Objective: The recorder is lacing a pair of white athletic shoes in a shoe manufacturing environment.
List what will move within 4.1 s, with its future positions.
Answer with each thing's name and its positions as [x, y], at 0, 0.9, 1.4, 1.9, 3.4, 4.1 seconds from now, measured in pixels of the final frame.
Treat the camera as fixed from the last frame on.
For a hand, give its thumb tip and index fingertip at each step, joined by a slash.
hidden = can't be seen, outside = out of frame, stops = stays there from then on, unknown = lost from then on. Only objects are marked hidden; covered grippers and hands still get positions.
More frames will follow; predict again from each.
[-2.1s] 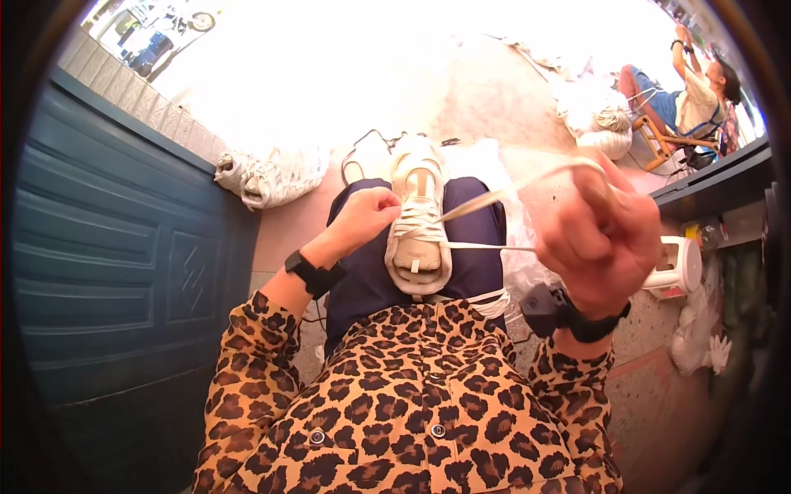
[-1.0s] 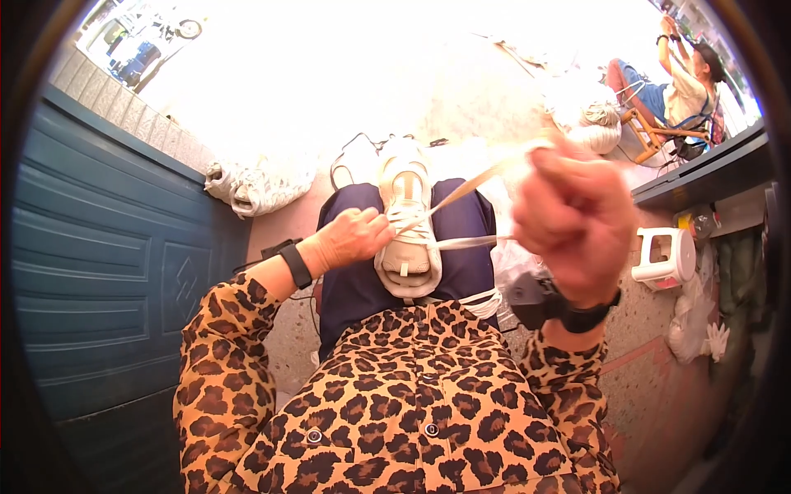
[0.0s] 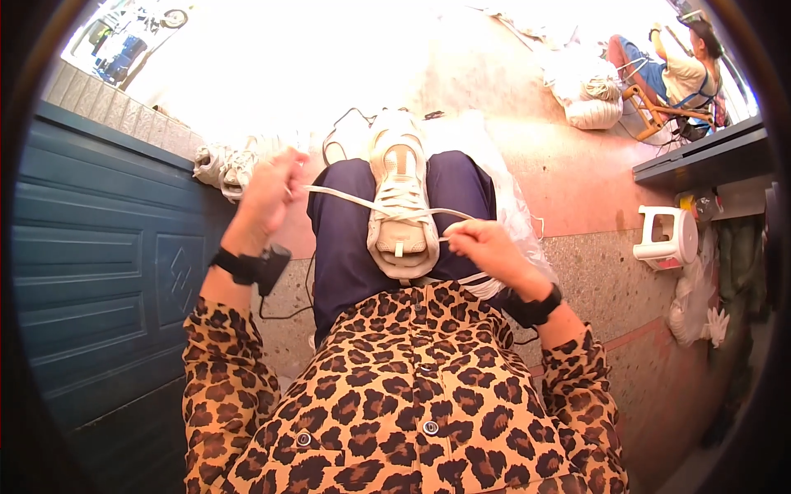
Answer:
white athletic shoe: [402, 201] [400, 203] [399, 202] [399, 200] [399, 194] [330, 179]
white shoelace: [400, 210] [398, 210] [397, 210] [399, 209] [399, 208] [295, 168]
left hand: [293, 152]/[304, 158] [346, 232]/[351, 219] [365, 225]/[364, 210] [374, 224]/[368, 205] [408, 278]/[410, 267] [311, 219]/[309, 196]
right hand: [455, 229]/[450, 232] [428, 228]/[431, 220] [421, 240]/[424, 233] [427, 240]/[433, 231] [463, 201]/[466, 191] [430, 223]/[446, 201]

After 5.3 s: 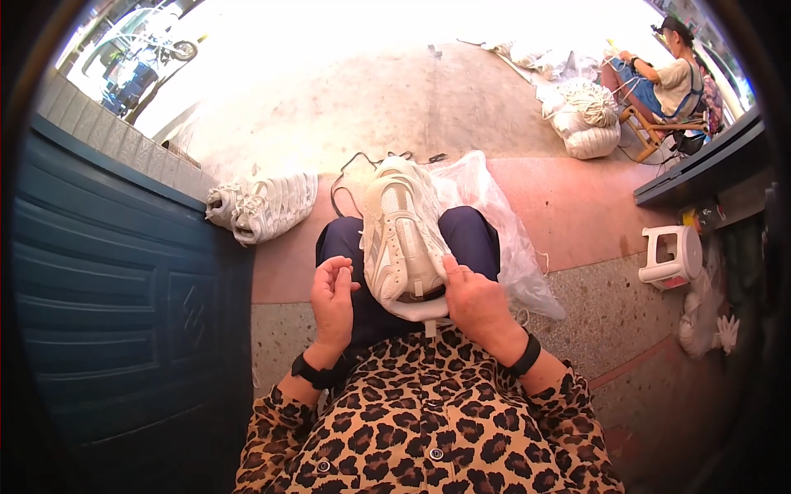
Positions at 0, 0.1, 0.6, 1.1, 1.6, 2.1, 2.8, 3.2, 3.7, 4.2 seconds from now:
white shoelace: hidden hidden hidden hidden hidden hidden [495, 238] [438, 258] [407, 232] [408, 234]
left hand: [347, 268]/[349, 261] [356, 263]/[353, 251] [374, 254]/[369, 242] [372, 266]/[371, 254] [401, 300]/[404, 277] [403, 303]/[406, 283] [447, 287]/[452, 296] [408, 263]/[410, 274] [392, 235]/[392, 237] [401, 250]/[393, 239]
right hand: [453, 283]/[450, 255] [445, 280]/[439, 250] [434, 270]/[415, 238] [424, 293]/[409, 266] [433, 276]/[426, 253] [459, 286]/[457, 272] [549, 211]/[550, 208] [476, 250]/[465, 241] [422, 235]/[426, 239] [424, 236]/[426, 236]

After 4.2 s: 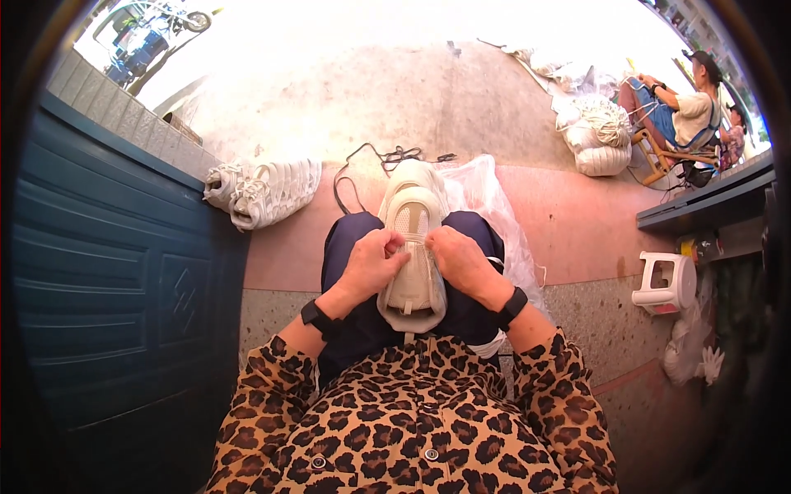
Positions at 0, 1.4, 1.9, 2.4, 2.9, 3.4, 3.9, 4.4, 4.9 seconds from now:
white shoelace: [415, 240] [407, 231] [411, 246] [525, 292] [416, 243] [421, 235] [411, 241] [430, 238] [419, 242]
left hand: [406, 255]/[399, 243] [402, 244]/[395, 239] [41, 246]/[43, 254] unknown
right hand: [431, 244]/[433, 243] [412, 241]/[412, 229] [587, 288]/[583, 282] [703, 352]/[706, 345] [453, 278]/[453, 277] [444, 239]/[443, 235] [430, 252]/[436, 244] [439, 249]/[437, 246] [378, 345]/[377, 338]

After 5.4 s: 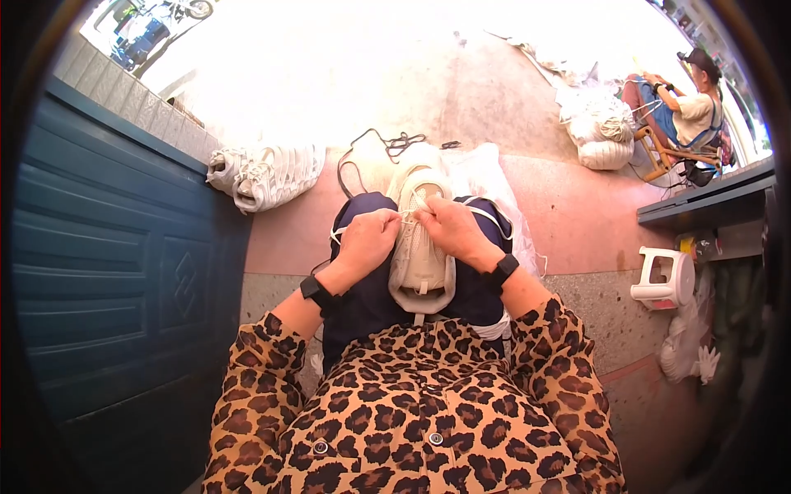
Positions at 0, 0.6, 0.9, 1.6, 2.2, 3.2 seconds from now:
white shoelace: [413, 214] [417, 206] [422, 221] [443, 216] [443, 216] [430, 218]
left hand: [396, 218]/[396, 218] [404, 217]/[402, 218] [404, 223]/[400, 216] [395, 234]/[395, 226] [397, 233]/[402, 224] [433, 237]/[432, 246]
right hand: [417, 214]/[432, 216] [417, 211]/[434, 219] [441, 215]/[433, 224] [412, 233]/[418, 235] [413, 234]/[417, 232] [445, 226]/[427, 224]

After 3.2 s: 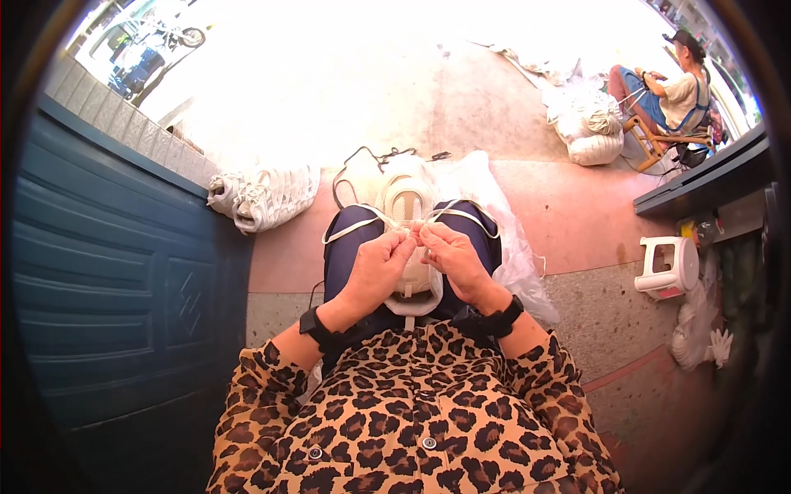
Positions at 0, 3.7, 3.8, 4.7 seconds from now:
white shoelace: [410, 222] [413, 229] [385, 213] [404, 230]
left hand: [413, 239]/[414, 249] [125, 174]/[123, 190] [87, 227]/[87, 239] [377, 245]/[381, 246]

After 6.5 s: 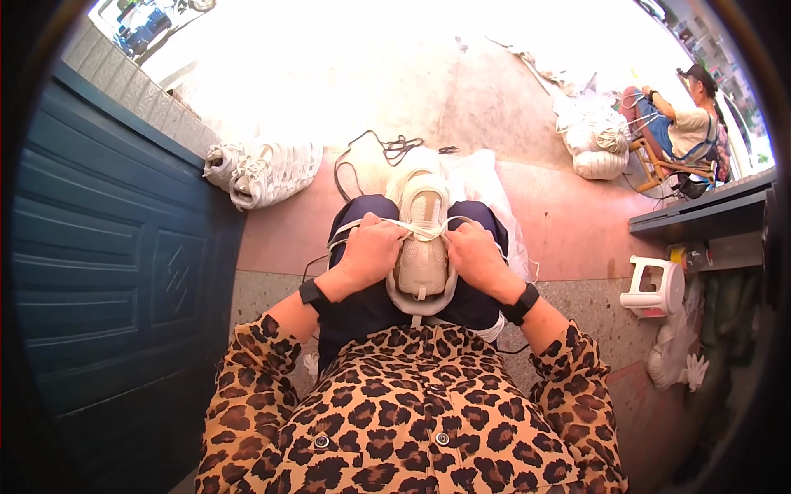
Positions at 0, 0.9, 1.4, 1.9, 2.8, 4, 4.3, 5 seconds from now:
white shoelace: [424, 230] [439, 224] [437, 231] [425, 230] [417, 230] [474, 242] [416, 223] [423, 234]
left hand: [398, 245]/[405, 233] [445, 211]/[439, 206] [403, 209]/[403, 203] [387, 231]/[387, 231] [402, 246]/[400, 233] [470, 238]/[475, 232] [110, 162]/[106, 179] [399, 239]/[399, 239]
right hand: [447, 244]/[451, 239] [461, 247]/[457, 246] [715, 273]/[714, 271] [409, 244]/[419, 245] [417, 242]/[416, 238] unknown

